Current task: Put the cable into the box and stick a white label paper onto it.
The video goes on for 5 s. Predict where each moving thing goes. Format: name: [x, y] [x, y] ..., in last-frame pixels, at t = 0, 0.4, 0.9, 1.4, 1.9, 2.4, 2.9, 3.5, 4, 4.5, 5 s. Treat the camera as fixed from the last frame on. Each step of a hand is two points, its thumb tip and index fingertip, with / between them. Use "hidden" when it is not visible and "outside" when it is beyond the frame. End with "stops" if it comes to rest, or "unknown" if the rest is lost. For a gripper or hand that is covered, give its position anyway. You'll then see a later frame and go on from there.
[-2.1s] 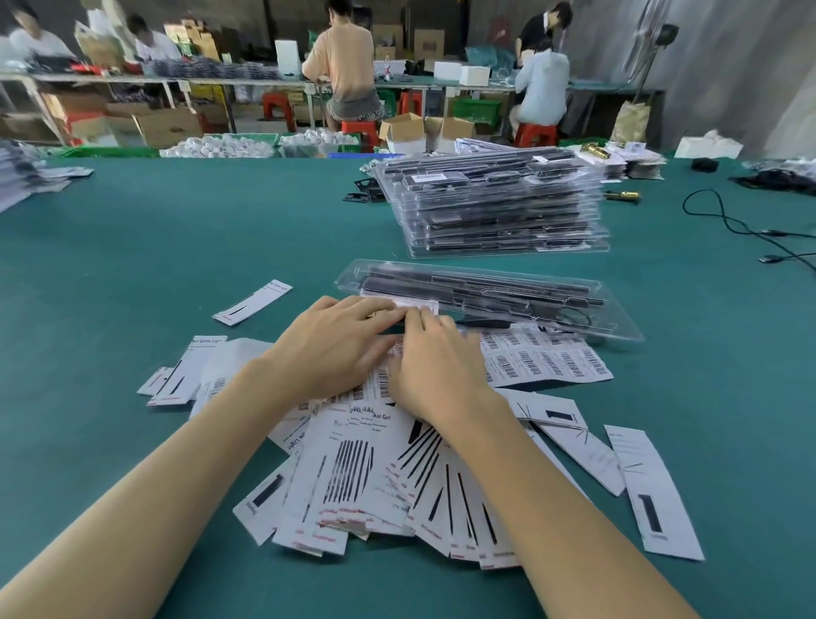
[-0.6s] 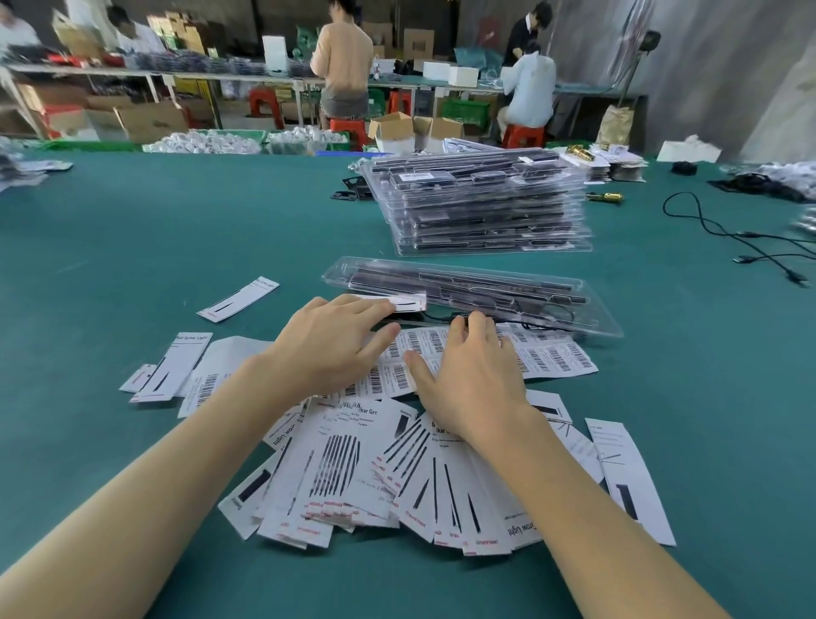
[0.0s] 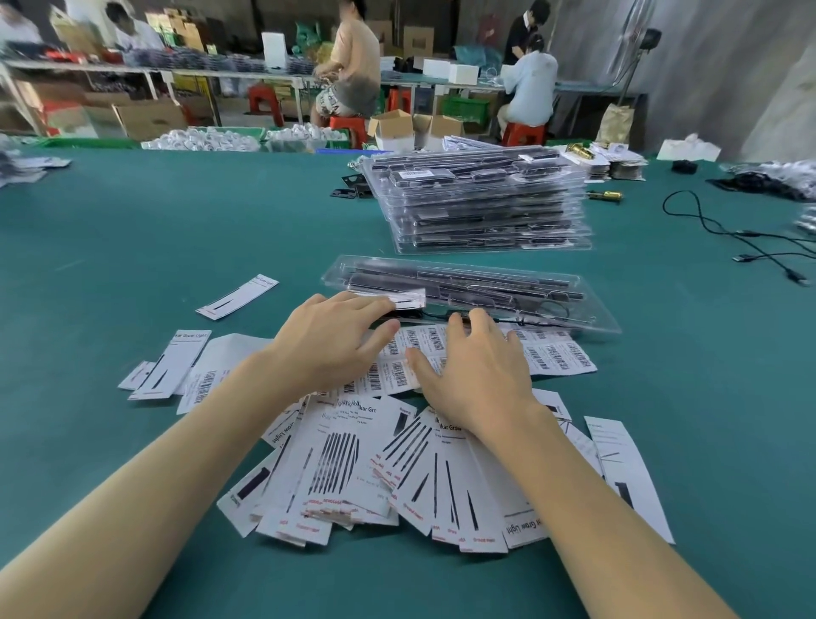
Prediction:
white printed product card: [395, 300] [399, 299] [381, 299] [379, 301] [379, 303] [388, 305] [389, 308] [388, 303] [386, 299] [382, 296] [379, 299]
left hand: [394, 318]/[396, 305] [394, 321]/[391, 311] [378, 331]/[391, 309] [376, 327]/[388, 305] [379, 321]/[386, 324] [370, 312]/[362, 323] [362, 316]/[370, 311] [377, 338]/[388, 318] [398, 332]/[393, 295] [406, 331]/[394, 288] [395, 336]/[391, 303]
right hand: [408, 342]/[454, 318] [424, 293]/[423, 269] [401, 298]/[388, 287] [401, 300]/[389, 287] [401, 301]/[389, 288] [404, 314]/[392, 288] [432, 321]/[414, 305] [421, 297]/[416, 301] stops

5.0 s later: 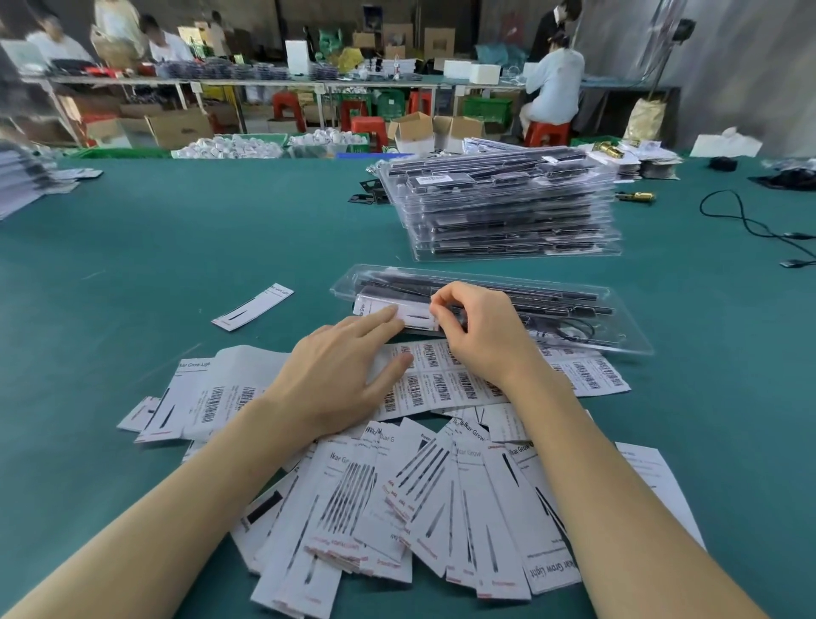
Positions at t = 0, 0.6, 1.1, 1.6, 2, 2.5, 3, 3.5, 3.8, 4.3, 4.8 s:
white printed product card: [394, 311] [397, 307] [396, 300] [403, 303] [404, 301] [407, 301] [396, 307] [395, 306] [395, 307] [402, 308] [404, 308]
left hand: [410, 351]/[407, 315] [409, 356]/[399, 309] [400, 350]/[393, 307] [406, 348]/[381, 297] [411, 341]/[385, 301] [401, 339]/[387, 298] [401, 341]/[380, 298] [392, 332]/[363, 292] [387, 334]/[363, 292] [384, 333]/[370, 293] [381, 332]/[369, 288]
right hand: [435, 305]/[431, 308] [432, 314]/[430, 315] [417, 312]/[410, 296] [417, 306]/[410, 294] [418, 308]/[418, 298] [398, 353]/[403, 302] [390, 356]/[402, 301] [386, 351]/[395, 298] [384, 349]/[393, 295] [376, 351]/[392, 304] [373, 352]/[379, 305]

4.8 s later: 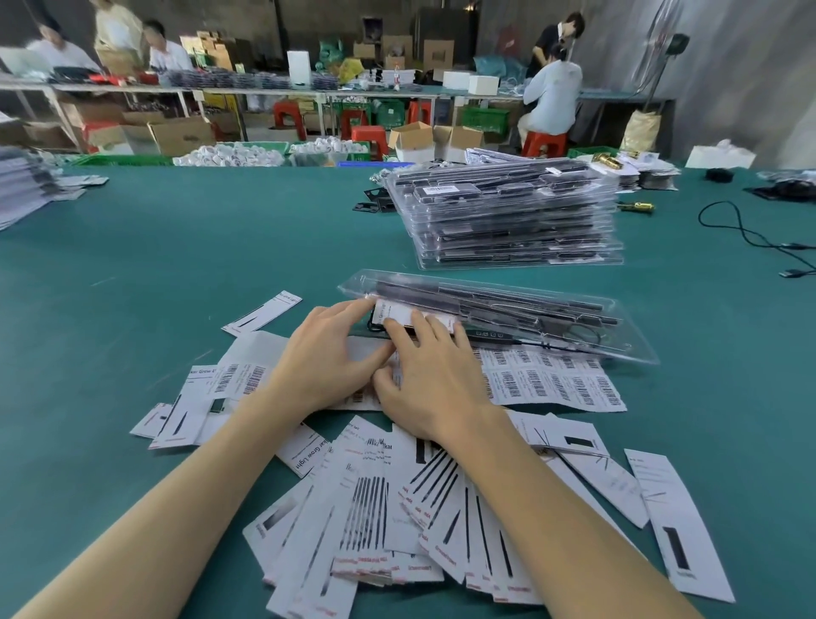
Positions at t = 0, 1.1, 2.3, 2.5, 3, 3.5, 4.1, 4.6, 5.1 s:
clear plastic blister box with black rods and cable: [498, 315] [498, 316] [497, 314] [494, 309] [490, 304] [485, 303] stops
left hand: [391, 339]/[378, 296] [362, 325]/[347, 311] [375, 335]/[366, 306] [376, 340]/[364, 311] [383, 343]/[368, 326] [389, 348]/[370, 336] [390, 350]/[370, 329] [376, 324]/[373, 335] [358, 325]/[352, 325]
right hand: [383, 359]/[388, 313] [367, 353]/[394, 321] [366, 363]/[390, 321] [369, 363]/[391, 319] [380, 359]/[393, 319] [404, 370]/[387, 333] [397, 377]/[405, 327] [446, 332]/[432, 344] [533, 319]/[530, 323]

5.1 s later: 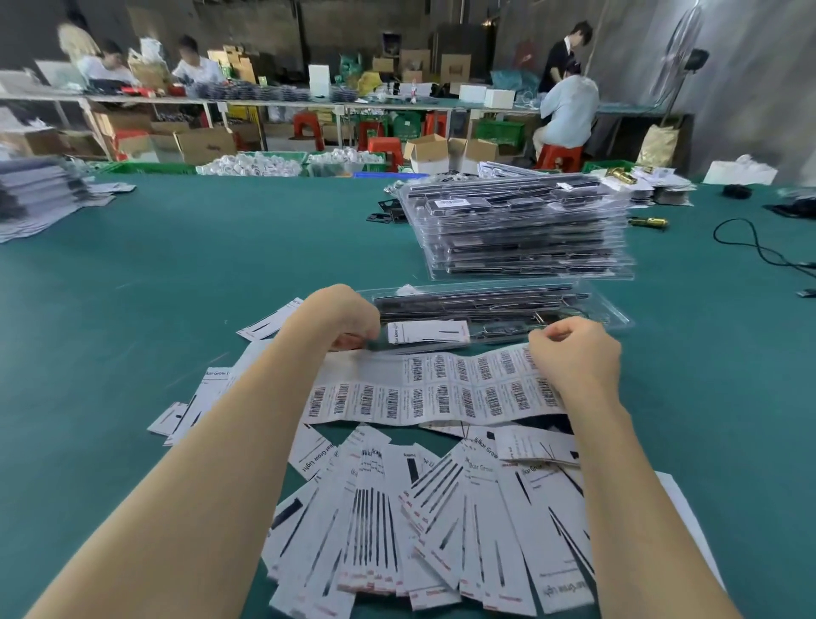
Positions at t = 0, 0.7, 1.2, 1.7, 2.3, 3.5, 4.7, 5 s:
clear plastic blister box with black rods and cable: [487, 314] [485, 289] [487, 281] [489, 252] [498, 264] [453, 284] [446, 309] [445, 306]
white printed product card: [428, 332] [431, 325] [430, 313] [415, 305] [416, 311] [373, 316] [359, 304] [402, 299]
left hand: [368, 333]/[362, 333] [369, 322]/[370, 299] [364, 320]/[364, 296] [355, 328]/[345, 301] [368, 320]/[353, 299] [343, 302]/[334, 288] [314, 282]/[327, 299] [301, 269]/[335, 301]
right hand: [540, 332]/[538, 336] [530, 269]/[519, 280] [497, 328]/[510, 329] [487, 290]/[486, 298] [487, 294]/[495, 302] [578, 319]/[580, 317] [439, 312]/[433, 309] [439, 311]/[434, 295]

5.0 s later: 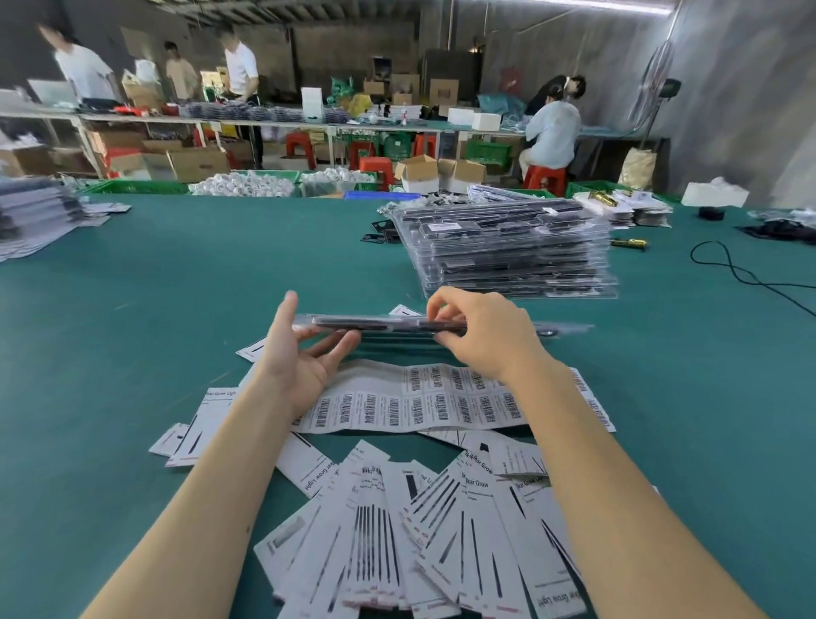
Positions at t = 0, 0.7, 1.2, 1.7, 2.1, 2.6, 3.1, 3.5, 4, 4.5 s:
clear plastic blister box with black rods and cable: [440, 328] [422, 293] [483, 308] [471, 319] [474, 329] stops
white printed product card: [400, 322] [497, 310] [567, 302] [559, 327] [552, 347] stops
long sheet of barcode stickers: [413, 397] [413, 397] [413, 397] [413, 397] [419, 412] [421, 392] [426, 390] stops
left hand: [301, 291]/[333, 321] [347, 290]/[395, 329] [393, 340]/[393, 342] [360, 322]/[362, 335] [366, 325]/[350, 326] [405, 333]/[414, 345] [406, 322]/[416, 345] [410, 324]/[423, 342] [403, 332]/[416, 349] [408, 337]/[418, 350]
right hand: [434, 331]/[429, 316] [453, 249]/[448, 250] [489, 316]/[504, 324] [463, 334]/[466, 348] [420, 388]/[419, 366] [421, 348]/[407, 331] [424, 349]/[419, 328] [421, 340]/[409, 327] [420, 348]/[411, 340] [421, 347]/[418, 336]

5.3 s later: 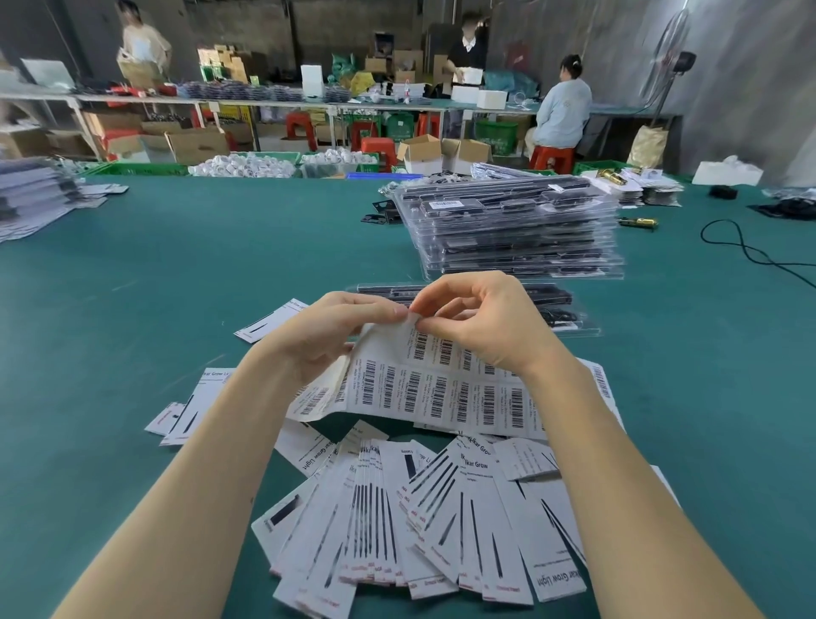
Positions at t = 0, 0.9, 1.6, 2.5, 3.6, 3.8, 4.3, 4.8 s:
long sheet of barcode stickers: [427, 374] [424, 369] [409, 387] stops
small white barcode sticker: [421, 343] [419, 337] [440, 336] [386, 269] [390, 318] [393, 319] [395, 320] [402, 317]
left hand: [412, 315]/[416, 323] [399, 315]/[403, 327] [451, 316]/[443, 305] [379, 273]/[369, 270] [375, 331]/[384, 323] [376, 332]/[383, 324] [376, 331]/[375, 307] [390, 328]/[398, 306]
right hand: [419, 326]/[413, 312] [424, 322]/[422, 318] [441, 330]/[426, 283] [399, 262]/[402, 264] [403, 308]/[407, 304] [412, 300]/[424, 293] [422, 300]/[429, 294] [406, 305]/[434, 299]

